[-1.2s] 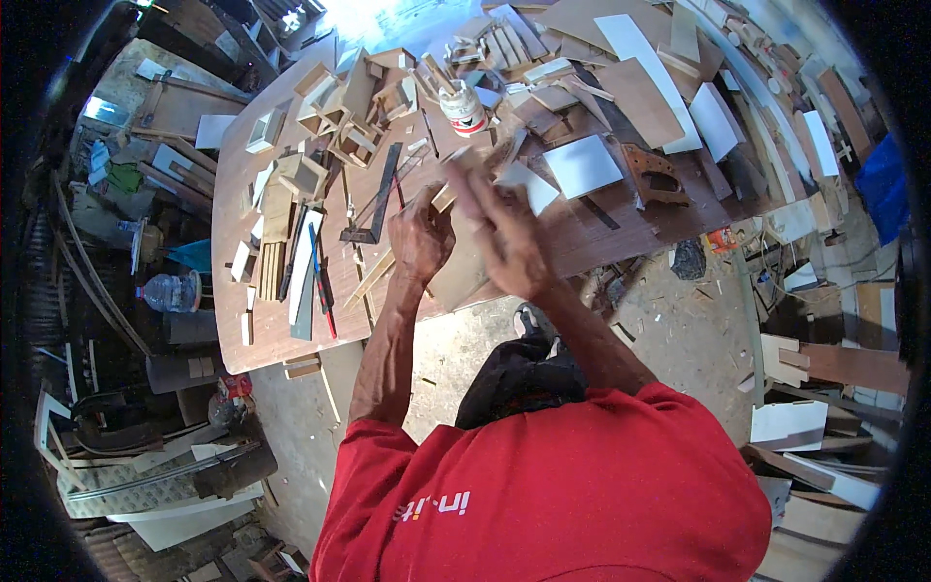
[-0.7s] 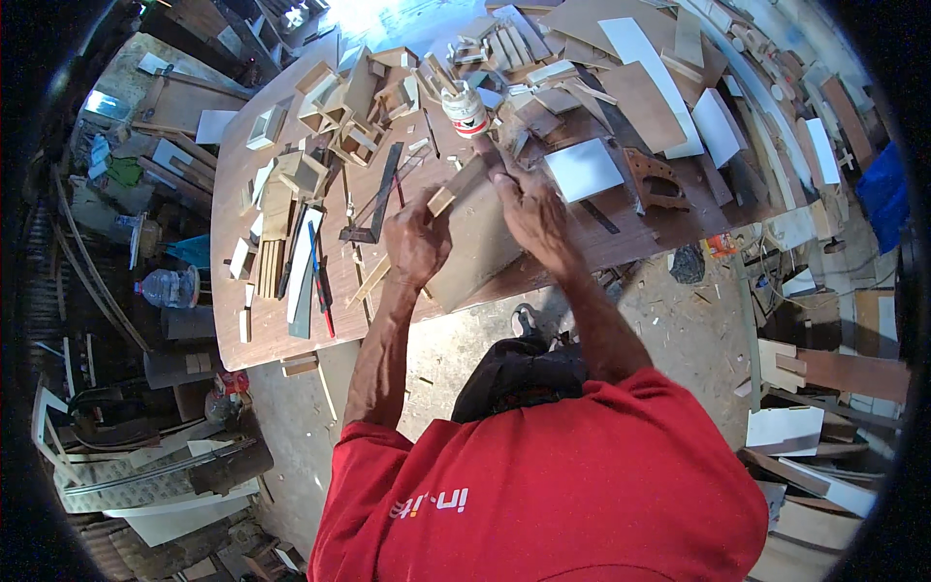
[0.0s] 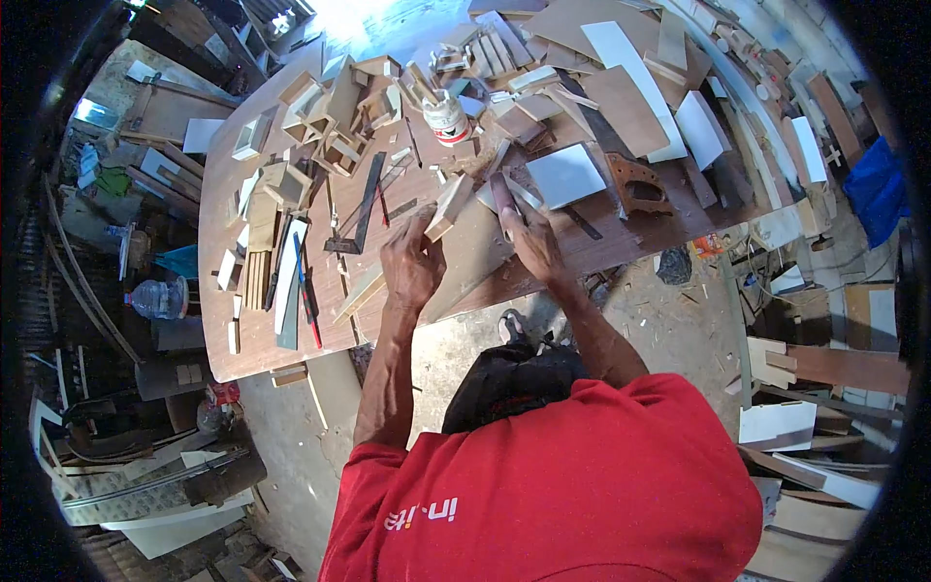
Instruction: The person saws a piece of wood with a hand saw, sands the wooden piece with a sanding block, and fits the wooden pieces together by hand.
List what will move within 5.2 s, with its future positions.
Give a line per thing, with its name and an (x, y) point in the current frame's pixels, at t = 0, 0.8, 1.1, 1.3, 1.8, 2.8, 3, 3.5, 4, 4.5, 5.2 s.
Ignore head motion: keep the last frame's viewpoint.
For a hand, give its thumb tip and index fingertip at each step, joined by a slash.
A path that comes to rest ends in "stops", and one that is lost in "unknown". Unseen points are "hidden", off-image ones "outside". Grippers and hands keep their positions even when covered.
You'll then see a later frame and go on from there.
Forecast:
long white-faced wooden board: (407, 247) (401, 246) (400, 234) (387, 235) (397, 227) (383, 246) (396, 250) (379, 255) (399, 255) (418, 248) (399, 266)
sanding block: (505, 204) (475, 191) (497, 179) (465, 181) (489, 192) (499, 191) (512, 189) (507, 191) (513, 191) (513, 191) hidden
small white panel with wooden edge: (566, 176) (566, 176) (566, 176) (566, 176) (566, 176) (566, 176) (566, 176) (566, 176) (566, 176) (568, 167) (495, 186)
left hand: (433, 245)/(432, 209) (428, 243)/(430, 208) (426, 226)/(423, 200) (418, 210)/(403, 179) (403, 205)/(399, 190) (401, 215)/(405, 188) (427, 231)/(407, 175) (435, 259)/(421, 180) (452, 264)/(448, 192) (477, 259)/(479, 191) (467, 266)/(473, 200)
right hand: (509, 210)/(508, 194) (474, 211)/(475, 175) (496, 191)/(498, 160) (474, 201)/(472, 161) (487, 208)/(492, 179) (434, 213)/(436, 192) (454, 200)/(463, 187) (469, 217)/(487, 214) (566, 194)/(596, 147) (575, 165)/(590, 163) (497, 189)/(512, 182)

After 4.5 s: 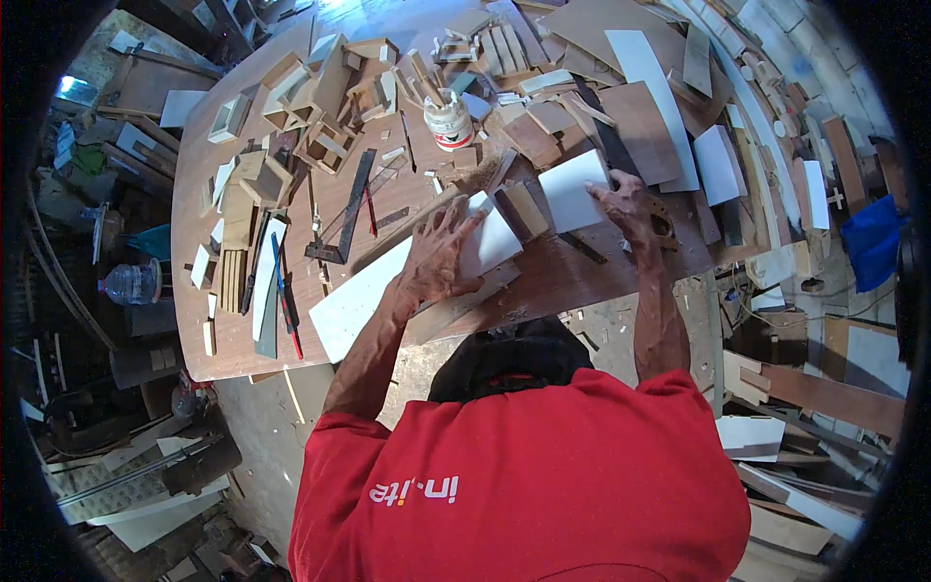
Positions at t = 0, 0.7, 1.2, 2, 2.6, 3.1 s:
long white-faced wooden board: (410, 272) (388, 288) (374, 297) (379, 289) (396, 278) (397, 277)
small white panel with wooden edge: (576, 191) (502, 214) (482, 228) (486, 233) (477, 214) (474, 212)
left hand: (473, 286)/(481, 213) (461, 291)/(472, 222) (450, 289)/(464, 224) (447, 272)/(464, 223) (464, 284)/(471, 219) (462, 285)/(468, 221)
right hand: (585, 190)/(598, 187) (504, 221)/(521, 211) (492, 245)/(505, 232) (499, 258)/(506, 236) (484, 221)/(493, 204) (475, 222)/(485, 199)

